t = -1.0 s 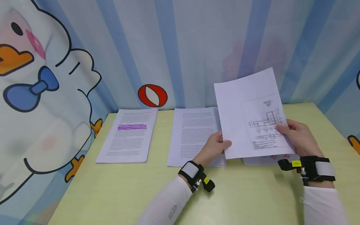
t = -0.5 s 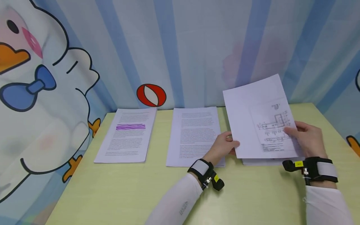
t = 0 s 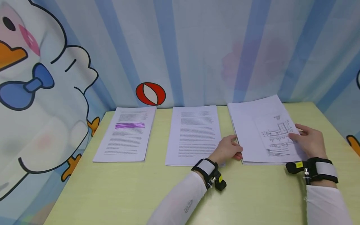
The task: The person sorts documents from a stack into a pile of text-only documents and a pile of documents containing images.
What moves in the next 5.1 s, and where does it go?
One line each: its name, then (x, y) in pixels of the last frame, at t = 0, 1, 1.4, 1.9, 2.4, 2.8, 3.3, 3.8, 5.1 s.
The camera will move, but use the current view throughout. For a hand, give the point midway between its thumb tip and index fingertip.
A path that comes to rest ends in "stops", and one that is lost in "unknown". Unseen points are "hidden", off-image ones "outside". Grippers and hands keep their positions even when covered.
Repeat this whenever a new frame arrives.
text sheet with purple highlight: (127, 133) (127, 133) (127, 133) (127, 133) (127, 133) (127, 133) (127, 133) (127, 133) (136, 133)
left hand: (235, 139) (235, 145) (218, 132) (184, 127) (159, 126) (141, 127) (129, 133) (119, 138) (125, 140)

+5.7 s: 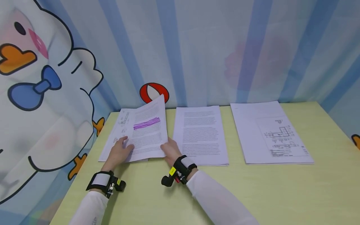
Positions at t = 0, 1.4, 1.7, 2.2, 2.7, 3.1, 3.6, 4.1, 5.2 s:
text sheet with purple highlight: (147, 130) (189, 118) (197, 121) (199, 129) (199, 134) stops
left hand: (133, 138) (170, 126) (178, 130) (180, 139) (179, 142) (177, 140) (170, 138) (145, 130) (119, 139)
right hand: (161, 138) (205, 131) (215, 131) (217, 139) (216, 141) (218, 141) (222, 138) (210, 131) (159, 139)

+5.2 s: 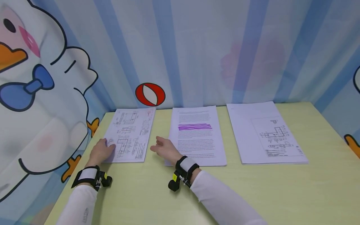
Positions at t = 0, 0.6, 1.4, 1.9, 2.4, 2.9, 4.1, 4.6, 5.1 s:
technical drawing sheet with red stamp at top: (127, 134) (130, 134) (140, 134) (146, 124) (160, 114) (180, 111) (241, 109) (256, 118) (262, 129)
left hand: (114, 140) (118, 140) (131, 144) (129, 135) (146, 129) (164, 126) (218, 129) (230, 138) (237, 145)
right hand: (156, 139) (153, 136) (156, 139) (164, 134) (180, 127) (201, 124) (263, 119) (279, 125) (283, 131)

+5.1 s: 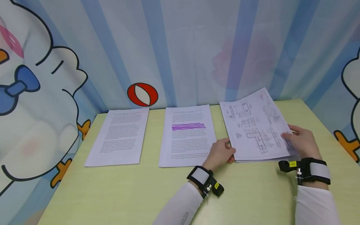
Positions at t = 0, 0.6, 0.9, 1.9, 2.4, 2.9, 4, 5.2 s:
plain text sheet: (119, 136) (119, 136) (119, 136) (119, 136) (119, 136) (119, 136) (123, 135) (142, 129)
left hand: (230, 143) (231, 144) (229, 139) (163, 120) (135, 122) (108, 133) (112, 143) (129, 141)
right hand: (275, 128) (276, 131) (273, 127) (219, 121) (197, 128) (170, 135) (151, 137) (156, 135)

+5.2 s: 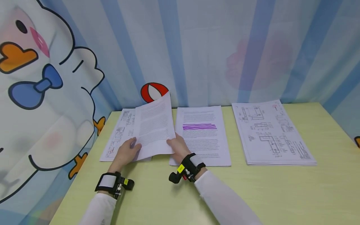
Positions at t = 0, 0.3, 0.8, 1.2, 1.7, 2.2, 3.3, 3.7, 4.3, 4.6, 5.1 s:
plain text sheet: (154, 128) (163, 120) (182, 111) (199, 112) (203, 132) (201, 134) stops
technical drawing sheet with red stamp at bottom: (121, 131) (121, 131) (121, 131) (121, 131) (121, 131) (121, 131) (121, 131) (121, 131) (121, 131) (121, 131) (136, 133)
left hand: (141, 139) (145, 130) (165, 125) (177, 124) (183, 137) (179, 141) (163, 137) (141, 134) (121, 134) (120, 135) (124, 137)
right hand: (167, 134) (178, 129) (200, 125) (215, 124) (220, 137) (221, 139) (216, 133) (198, 131) (172, 128) (164, 131) (160, 135)

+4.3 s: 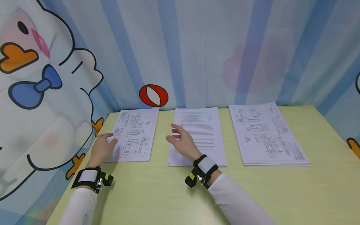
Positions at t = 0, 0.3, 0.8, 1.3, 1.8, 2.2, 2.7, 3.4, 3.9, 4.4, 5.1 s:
technical drawing sheet with red stamp at bottom: (130, 134) (130, 134) (133, 133) (134, 134) (140, 132) (146, 125) (161, 114) (193, 111) (217, 111) (244, 115) (265, 129)
left hand: (119, 135) (118, 136) (122, 138) (123, 139) (132, 140) (134, 137) (144, 126) (173, 122) (198, 124) (222, 134) (238, 143)
right hand: (170, 129) (162, 132) (158, 136) (157, 135) (155, 137) (162, 134) (181, 125) (210, 124) (238, 122) (264, 125) (283, 133)

